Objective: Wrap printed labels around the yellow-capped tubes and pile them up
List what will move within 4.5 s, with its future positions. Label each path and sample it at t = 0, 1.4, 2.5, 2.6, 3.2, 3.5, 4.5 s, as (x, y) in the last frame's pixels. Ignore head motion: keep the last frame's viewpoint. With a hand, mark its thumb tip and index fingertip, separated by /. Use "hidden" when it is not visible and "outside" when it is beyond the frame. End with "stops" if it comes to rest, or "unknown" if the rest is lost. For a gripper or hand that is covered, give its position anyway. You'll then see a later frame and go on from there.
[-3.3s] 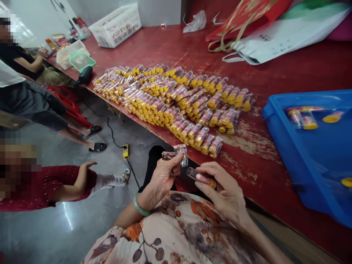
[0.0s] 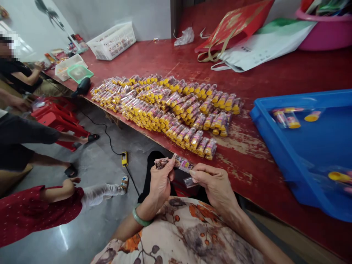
stack of printed labels: (162, 164) (166, 162) (168, 164) (172, 167) (176, 170) (178, 172) (181, 161)
yellow-capped tube: (193, 182) (204, 175) (184, 168) (186, 167) (190, 168) (191, 170) (208, 156)
left hand: (174, 158)/(171, 164) (176, 158)/(173, 166) (181, 164)/(177, 170) (186, 168)/(182, 173) (192, 173)/(187, 179) (194, 178)/(187, 181) (197, 163)/(195, 167)
right hand: (191, 172)/(193, 177) (202, 176)/(202, 173) (194, 185)/(192, 170) (194, 182)/(197, 168) (199, 181)/(196, 173) (201, 184)/(196, 177) (205, 151)/(208, 146)

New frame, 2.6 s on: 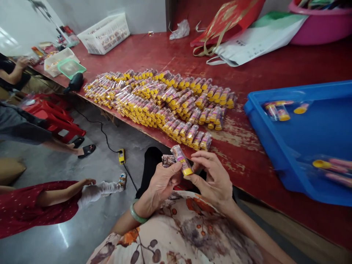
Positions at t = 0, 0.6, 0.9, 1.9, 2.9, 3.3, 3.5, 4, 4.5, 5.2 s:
stack of printed labels: (168, 161) (172, 164) (174, 165) (177, 155) (185, 155) (184, 156) (181, 156) (172, 155) (169, 153) (169, 155)
yellow-capped tube: (182, 161) (186, 161) (187, 163) (203, 149) (206, 142) stops
yellow-capped tube: hidden hidden hidden hidden hidden hidden (211, 158) (198, 151) (205, 168) (196, 169)
left hand: (182, 161)/(179, 166) (187, 166)/(183, 171) (190, 170)/(183, 174) (192, 156)/(190, 160) (196, 154)/(197, 155) (196, 157)/(193, 155) (193, 157)/(190, 155) (182, 153)/(180, 153) (178, 151)/(175, 152) (179, 150)/(178, 150)
right hand: (189, 174)/(192, 161) (195, 172)/(191, 165) (196, 176)/(191, 169) (200, 144)/(203, 140) (286, 145)/(287, 145) unknown

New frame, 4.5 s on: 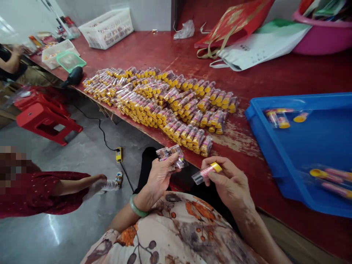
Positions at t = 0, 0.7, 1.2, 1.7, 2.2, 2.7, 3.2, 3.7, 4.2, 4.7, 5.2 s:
stack of printed labels: (169, 155) (169, 158) (168, 157) (167, 156) (165, 157) (167, 158) (167, 158) (167, 157) (178, 168) (180, 167) (183, 170)
yellow-capped tube: (206, 173) (197, 173) (193, 173) (193, 173) (197, 174) (196, 174) (194, 174) (186, 166) (193, 172) (194, 169) (197, 171)
left hand: (179, 153)/(175, 154) (180, 153)/(178, 152) (180, 155)/(179, 153) (178, 154)/(178, 151) (179, 154)/(178, 154) (179, 154)/(180, 153) (179, 155)/(179, 154) (179, 157)/(180, 155) (196, 176)/(192, 170) (199, 174)/(195, 170) (203, 178)/(199, 174)
right hand: (209, 172)/(207, 162) (196, 180)/(202, 177) (191, 178)/(196, 177) (193, 181)/(197, 179) (198, 179)/(203, 177) (197, 181)/(204, 179) (194, 180)/(202, 178) (194, 185)/(192, 174) (201, 179)/(207, 172) (206, 183)/(203, 180) (207, 185)/(203, 185)

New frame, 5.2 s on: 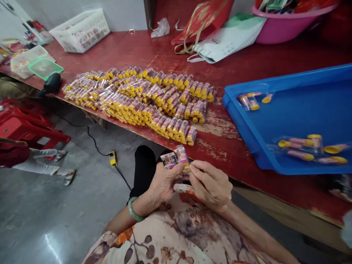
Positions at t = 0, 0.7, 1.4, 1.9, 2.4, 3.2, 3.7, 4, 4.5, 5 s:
stack of printed labels: (169, 160) (173, 155) (175, 153) (183, 151) (193, 148) (191, 145) (182, 143) (183, 140) (180, 139) (166, 142)
yellow-capped tube: (183, 159) (190, 157) (193, 135) stops
yellow-capped tube: hidden hidden hidden hidden hidden (218, 168) (219, 166) (218, 165) (210, 168) (200, 182)
left hand: (186, 164)/(184, 162) (185, 155)/(187, 160) (179, 152)/(180, 151) unknown
right hand: (191, 170)/(187, 170) (189, 147)/(191, 142) (208, 120)/(209, 117) (282, 133)/(288, 129) (306, 126)/(317, 126) (206, 153)/(207, 159) (209, 149)/(209, 153) (209, 148)/(209, 150) (208, 156)/(204, 161) (206, 189)/(192, 180)

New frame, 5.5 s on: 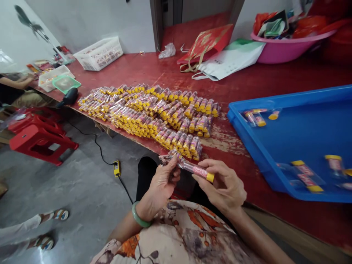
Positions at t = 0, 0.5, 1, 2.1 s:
stack of printed labels: (166, 159) (164, 159) (169, 164) (176, 168)
yellow-capped tube: (197, 171) (188, 171) (184, 167) (189, 167)
left hand: (178, 156)/(175, 162) (175, 156)/(173, 162) (186, 168)/(181, 171) (191, 175)/(186, 178)
right hand: (195, 176)/(205, 173) (187, 178)/(192, 175) (191, 180)/(190, 172) (198, 180)/(192, 175)

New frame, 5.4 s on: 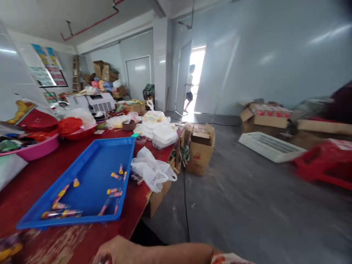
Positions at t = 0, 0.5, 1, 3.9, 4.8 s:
yellow-capped tube: hidden (123, 229) (121, 248) outside outside

